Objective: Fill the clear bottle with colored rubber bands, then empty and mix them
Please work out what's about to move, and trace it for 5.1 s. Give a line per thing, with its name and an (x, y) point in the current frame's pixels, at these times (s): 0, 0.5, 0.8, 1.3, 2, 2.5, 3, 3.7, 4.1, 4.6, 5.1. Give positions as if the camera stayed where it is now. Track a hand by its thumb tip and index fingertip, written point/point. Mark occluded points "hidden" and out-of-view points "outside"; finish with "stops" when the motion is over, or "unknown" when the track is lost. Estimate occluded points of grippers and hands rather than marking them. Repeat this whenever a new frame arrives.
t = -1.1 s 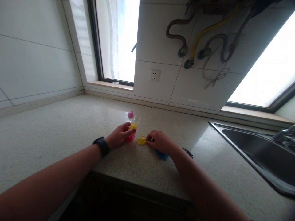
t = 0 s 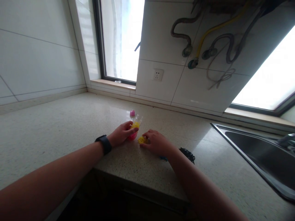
clear plastic bottle: (135, 128) (135, 128) (136, 129) (140, 131) (139, 131) (140, 131) (140, 131) (135, 122) (133, 121) (134, 123) (135, 124)
bunch of yellow rubber bands: (143, 141) (142, 140) (147, 131) (152, 124) (149, 124) (149, 125) (148, 126) hidden hidden hidden hidden
left hand: (138, 129)/(136, 130) (138, 130)/(136, 131) (139, 132)/(137, 131) (141, 138)/(140, 131) (141, 137)/(140, 131) (140, 137)/(140, 131) (141, 138)/(140, 131) (136, 124)/(140, 123) (135, 124)/(135, 122) (137, 126)/(136, 124) (137, 127)/(136, 125)
right hand: (141, 146)/(142, 138) (145, 141)/(143, 141) (149, 132)/(148, 131) (152, 125)/(151, 123) (153, 126)/(148, 121) (151, 127)/(152, 125) (153, 126)/(150, 123) (154, 127)/(151, 120) (151, 136)/(149, 128) (148, 136)/(142, 132) (147, 141)/(142, 139)

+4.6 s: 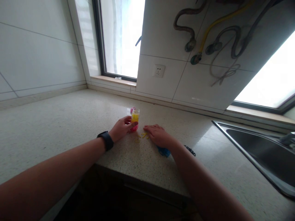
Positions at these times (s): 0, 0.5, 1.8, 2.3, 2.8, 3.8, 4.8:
clear plastic bottle: (135, 120) (135, 120) (134, 119) (134, 119) (136, 120) (142, 127) (143, 129)
small bunch of yellow rubber bands: (143, 136) (142, 136) (137, 141) (135, 140) (140, 136) (149, 120) hidden
left hand: (138, 123)/(136, 121) (138, 123)/(136, 121) (137, 120)/(135, 120) (137, 121)/(135, 120) (138, 123)/(136, 121) (144, 135)/(143, 127) (146, 136)/(145, 127)
right hand: (149, 132)/(143, 129) (147, 137)/(143, 136) (133, 149)/(134, 134) (138, 142)/(132, 141) (143, 137)/(139, 138) (153, 123)/(150, 119) (153, 132)/(146, 128)

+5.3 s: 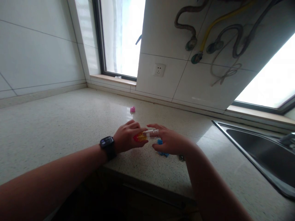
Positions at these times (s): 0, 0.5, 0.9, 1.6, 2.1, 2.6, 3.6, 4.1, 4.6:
clear plastic bottle: (146, 135) (145, 132) (146, 136) (146, 134) (146, 135) (146, 137) (148, 129) (181, 117) (185, 122)
left hand: (146, 142)/(148, 130) (147, 139)/(146, 128) (147, 143)/(148, 131) (147, 142)/(148, 130) (147, 142)/(149, 131) (147, 144)/(149, 132) (147, 129)/(151, 129) (153, 144)/(155, 139) (161, 151)/(169, 142)
right hand: (155, 145)/(145, 137) (155, 135)/(150, 128) (151, 151)/(145, 141) (155, 144)/(152, 137) (156, 142)/(150, 135) (151, 150)/(146, 140) (147, 136)/(146, 131) (179, 124)/(178, 120) (182, 127)/(182, 124)

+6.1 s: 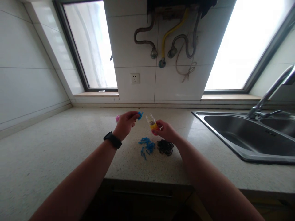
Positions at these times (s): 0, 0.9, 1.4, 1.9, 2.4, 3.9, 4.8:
bunch of blue rubber bands: (140, 115) (143, 116) (142, 118) (144, 121) (144, 124) hidden hidden
left hand: (140, 116)/(139, 114) (143, 118)/(143, 116) (142, 119)/(142, 117) (140, 118)/(144, 123) (140, 118)/(145, 121) (144, 136)/(143, 137) (150, 154)/(152, 139)

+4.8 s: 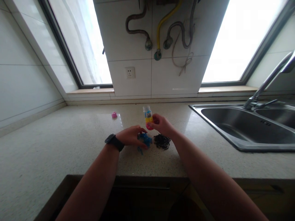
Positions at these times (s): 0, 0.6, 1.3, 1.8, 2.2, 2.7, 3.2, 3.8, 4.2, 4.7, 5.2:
clear plastic bottle: (148, 117) (148, 118) (150, 118) (150, 123) (149, 123) (148, 123) (148, 123) (147, 123) stops
bunch of blue rubber bands: (145, 139) (145, 139) (142, 124) (136, 117) (137, 120) (138, 118) (140, 119) (139, 117) (140, 118) hidden hidden
left hand: (146, 149)/(149, 134) (145, 142)/(147, 139) (141, 127)/(142, 125) (135, 118)/(135, 117) (139, 122)/(141, 119) (140, 121)/(139, 115) (139, 120)/(142, 117) (138, 119)/(137, 112) (135, 116)/(137, 111) (135, 116)/(141, 115) (133, 114)/(138, 114)
right hand: (148, 124)/(149, 121) (148, 124)/(149, 121) (150, 125)/(152, 120) (152, 129)/(153, 123) (152, 130)/(152, 123) (151, 130)/(151, 124) (150, 130)/(151, 124) (150, 130)/(151, 124) stops

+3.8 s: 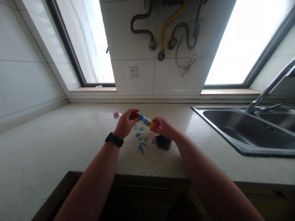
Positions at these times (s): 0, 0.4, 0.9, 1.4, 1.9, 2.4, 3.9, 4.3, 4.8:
clear plastic bottle: (149, 123) (149, 123) (148, 122) (148, 121) (147, 123) (143, 121) (130, 117) stops
left hand: (140, 119)/(139, 111) (138, 115)/(140, 110) (138, 115)/(143, 115) (135, 113)/(140, 114) (139, 116)/(144, 118) (144, 119)/(144, 118) (126, 108)/(136, 108) stops
right hand: (152, 130)/(152, 124) (151, 130)/(153, 124) (151, 129)/(152, 123) (150, 129)/(151, 123) (149, 130)/(150, 124) (144, 128)/(147, 121) (148, 140)/(146, 141) (152, 137)/(149, 137) (153, 141)/(150, 143)

